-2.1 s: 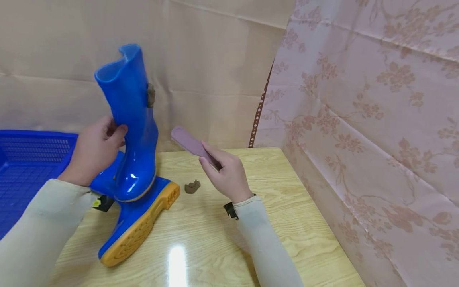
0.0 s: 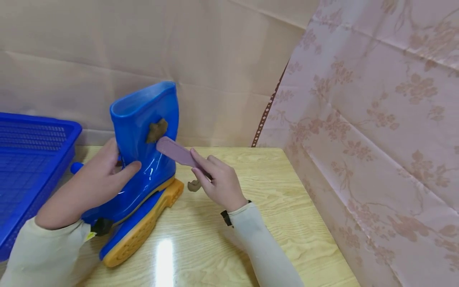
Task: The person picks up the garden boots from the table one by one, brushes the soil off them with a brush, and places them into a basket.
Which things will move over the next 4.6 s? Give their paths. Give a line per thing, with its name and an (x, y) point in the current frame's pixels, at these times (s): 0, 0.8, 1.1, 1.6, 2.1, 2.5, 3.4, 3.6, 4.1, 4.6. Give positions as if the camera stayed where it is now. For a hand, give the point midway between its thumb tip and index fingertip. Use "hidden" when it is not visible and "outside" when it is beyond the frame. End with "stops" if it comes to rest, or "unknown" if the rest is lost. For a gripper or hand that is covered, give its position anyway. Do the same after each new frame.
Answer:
tall blue rubber boot: (146, 155) (158, 159) (155, 155) (156, 154) (160, 158) (157, 157) (157, 157) (157, 157) (154, 156) (159, 157)
pink cleaning brush: (182, 155) (189, 151) (190, 151) (192, 150) (192, 149) (195, 148) (192, 148) (194, 147) (200, 147) (199, 147)
large brown soil clump: (157, 130) (184, 132) (179, 127) (178, 126) (181, 128) (176, 129) (182, 129) (182, 127) (176, 131) (180, 131)
left hand: (141, 144) (152, 150) (142, 144) (146, 145) (148, 148) (147, 148) (148, 147) (148, 147) (146, 145) (152, 149)
right hand: (193, 161) (203, 159) (204, 157) (205, 157) (204, 155) (206, 155) (204, 156) (206, 155) (211, 154) (210, 154)

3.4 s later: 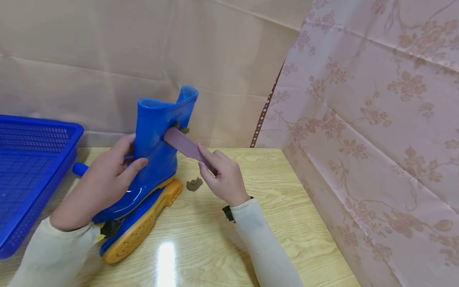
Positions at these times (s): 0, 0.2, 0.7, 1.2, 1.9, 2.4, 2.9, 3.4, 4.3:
tall blue rubber boot: (155, 155) (155, 155) (152, 154) (157, 155) (157, 156) (158, 156) (156, 156) (147, 156) (143, 156)
pink cleaning brush: (189, 147) (191, 146) (197, 147) (196, 147) (199, 149) (205, 152) (222, 136) (211, 143) (210, 140)
large brown soil clump: (179, 128) (179, 127) (173, 131) (177, 131) (178, 146) (181, 152) (185, 173) stops
right hand: (201, 155) (203, 154) (208, 153) (207, 153) (209, 153) (213, 157) (224, 153) (219, 163) (212, 150)

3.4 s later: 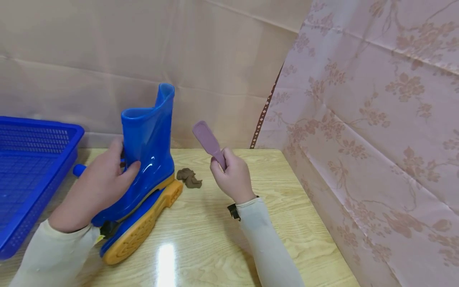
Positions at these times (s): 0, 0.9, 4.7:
tall blue rubber boot: (147, 157) (144, 157) (17, 154)
left hand: (138, 150) (139, 151) (64, 130)
right hand: (219, 163) (212, 150) (213, 154)

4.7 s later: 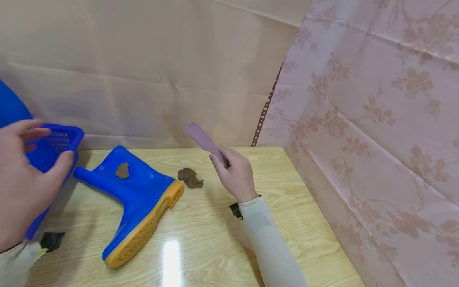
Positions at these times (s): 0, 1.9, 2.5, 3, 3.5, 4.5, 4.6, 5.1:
blue rubber boot with yellow sole: (138, 198) (138, 198) (138, 198) (139, 197) (142, 191) (151, 177) (151, 178) (146, 177)
pink cleaning brush: (208, 144) (203, 146) (204, 146) (207, 145) (207, 145) (183, 160) stops
small brown soil clump: (123, 171) (123, 171) (123, 171) (123, 170) (128, 159) (159, 161) (159, 161) (154, 156)
left hand: (60, 134) (104, 182) (106, 178) (115, 175) (117, 164) (143, 155) (143, 156) (129, 146)
right hand: (213, 155) (210, 157) (211, 157) (214, 156) (215, 158) (194, 168) stops

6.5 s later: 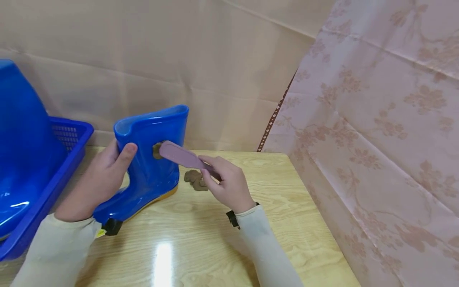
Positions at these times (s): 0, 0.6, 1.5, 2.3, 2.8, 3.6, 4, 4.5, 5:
blue rubber boot with yellow sole: (149, 168) (153, 170) (155, 172) (155, 173) (155, 173) (156, 175) (155, 174) (151, 170) (158, 175)
pink cleaning brush: (187, 159) (185, 159) (186, 160) (182, 162) (182, 161) (179, 167) (182, 161) (185, 160) (179, 164)
small brown soil clump: (157, 151) (158, 152) (159, 153) (173, 148) (172, 147) (171, 150) (173, 147) (161, 145) (174, 150)
left hand: (135, 137) (146, 142) (147, 142) (151, 145) (148, 143) (150, 145) (152, 150) (144, 146) (155, 157)
right hand: (201, 164) (199, 165) (200, 167) (197, 169) (195, 168) (194, 172) (196, 169) (198, 168) (194, 171)

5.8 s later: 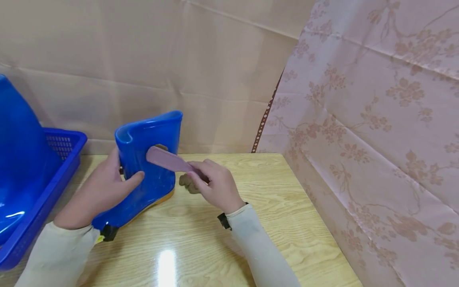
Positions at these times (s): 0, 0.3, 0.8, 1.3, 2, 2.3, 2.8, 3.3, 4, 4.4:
small brown soil clump: (161, 147) (164, 149) (151, 155) (164, 147) (155, 160) (155, 152) (163, 148) (158, 149) (185, 217) (185, 217)
left hand: (140, 154) (143, 156) (140, 153) (141, 150) (131, 147) (131, 147) (132, 145) (124, 142) (129, 143) (135, 149)

